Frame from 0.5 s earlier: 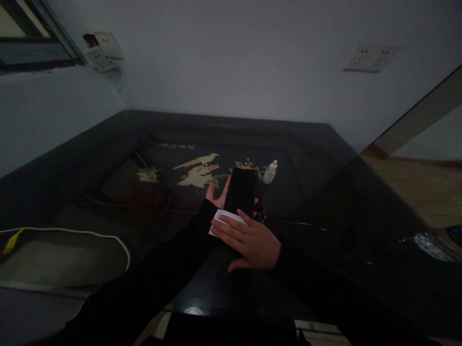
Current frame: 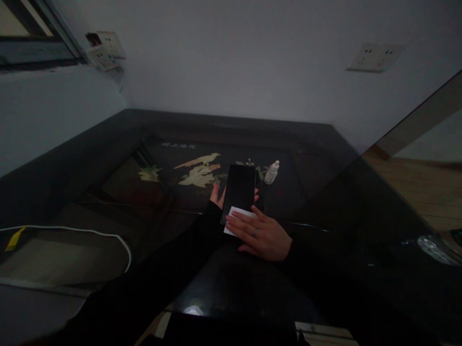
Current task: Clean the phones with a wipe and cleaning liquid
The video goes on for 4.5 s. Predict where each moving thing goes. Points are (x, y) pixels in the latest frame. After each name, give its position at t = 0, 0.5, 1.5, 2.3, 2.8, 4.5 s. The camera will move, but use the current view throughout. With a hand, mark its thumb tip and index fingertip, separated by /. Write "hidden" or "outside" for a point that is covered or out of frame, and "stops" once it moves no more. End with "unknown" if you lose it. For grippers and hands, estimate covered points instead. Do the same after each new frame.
blue smartphone: (239, 195) (242, 200) (246, 201) (253, 211) (254, 219) hidden
white wipe: (238, 222) (239, 224) (249, 214) (274, 191) (268, 193) (229, 231)
left hand: (217, 183)/(242, 183) (216, 183)/(237, 178) (223, 188)/(241, 182) (244, 207)/(249, 185) (247, 213)/(254, 188) unknown
right hand: (240, 250)/(228, 227) (244, 253)/(230, 230) (250, 249)/(238, 216) (274, 207)/(268, 183) (271, 207)/(261, 188) (234, 271)/(221, 233)

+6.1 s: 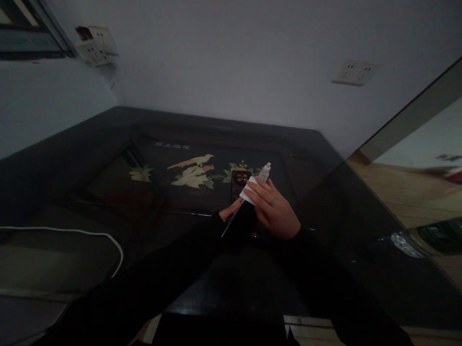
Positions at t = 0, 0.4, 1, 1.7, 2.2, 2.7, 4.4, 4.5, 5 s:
blue smartphone: (242, 217) (238, 211) (233, 203) (241, 207) (242, 210) (242, 212) hidden hidden hidden
white wipe: (251, 190) (229, 218) (220, 227) (259, 185) (257, 189) (262, 187) (230, 220) (240, 213) (248, 205)
right hand: (257, 207)/(243, 191) (233, 243)/(221, 217) (221, 271)/(209, 235) (260, 212)/(252, 185) (261, 217)/(250, 190) (262, 208)/(255, 185) (241, 228)/(223, 216) (251, 220)/(235, 208) (254, 220)/(239, 207)

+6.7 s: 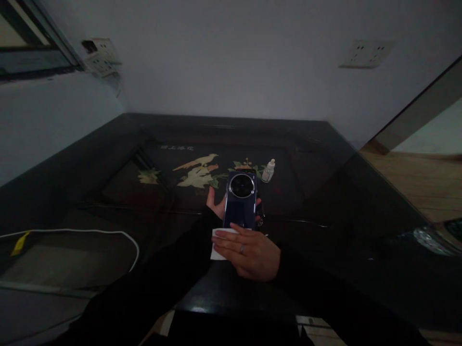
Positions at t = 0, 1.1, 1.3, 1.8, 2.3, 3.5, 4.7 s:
blue smartphone: (240, 206) (239, 205) (239, 204) (239, 206) (240, 209) (241, 218) (242, 218)
white wipe: (224, 244) (237, 243) (253, 242) (227, 232) (249, 213) (241, 193) (253, 191)
right hand: (234, 256)/(215, 242) (247, 261)/(228, 248) (264, 260)/(245, 247) (232, 250)/(216, 234) (248, 247)/(241, 213) (234, 220)/(229, 195) (246, 215)/(242, 190)

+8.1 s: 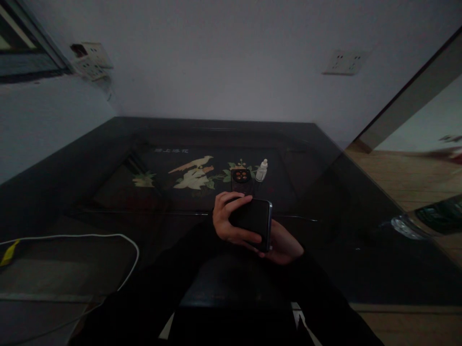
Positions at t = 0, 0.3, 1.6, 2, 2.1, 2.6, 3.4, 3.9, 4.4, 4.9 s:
blue smartphone: (250, 223) (243, 214) hidden (237, 208) (239, 208) (236, 205) (232, 199) (236, 207) (241, 215) (241, 220)
white wipe: hidden (279, 187) (238, 182) (224, 219) (225, 224) (225, 236) (246, 229) (244, 220) (261, 178) (257, 181)
left hand: (253, 245)/(247, 220) (228, 208)/(242, 187) unknown
right hand: (250, 222)/(246, 227) (278, 188)/(270, 184) (240, 194)/(230, 189) (228, 239)/(217, 228) (230, 238)/(219, 229) (224, 259)/(217, 251) (252, 243)/(239, 234) (248, 237)/(235, 220) (266, 189)/(253, 177) (261, 185)/(248, 181)

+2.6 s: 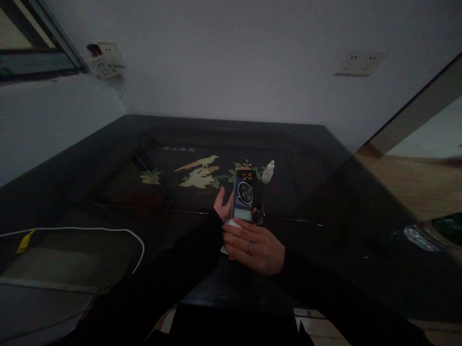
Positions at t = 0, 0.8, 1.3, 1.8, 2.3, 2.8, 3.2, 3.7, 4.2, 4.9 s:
blue smartphone: (241, 205) (237, 200) (241, 207) (246, 216) (247, 221) (246, 215) (239, 211) (226, 192) stops
white wipe: (231, 236) (251, 231) (249, 221) (269, 179) (264, 183) (268, 184) (265, 194) (278, 192) (272, 194) (280, 196)
right hand: (228, 259)/(221, 251) (257, 245)/(244, 235) (254, 239)/(242, 221) (273, 191)/(261, 178) (268, 187)/(255, 182) (275, 184)/(263, 176) (278, 185)/(264, 184) (279, 190)/(279, 185) (271, 193)/(275, 192) (251, 190)/(256, 183)

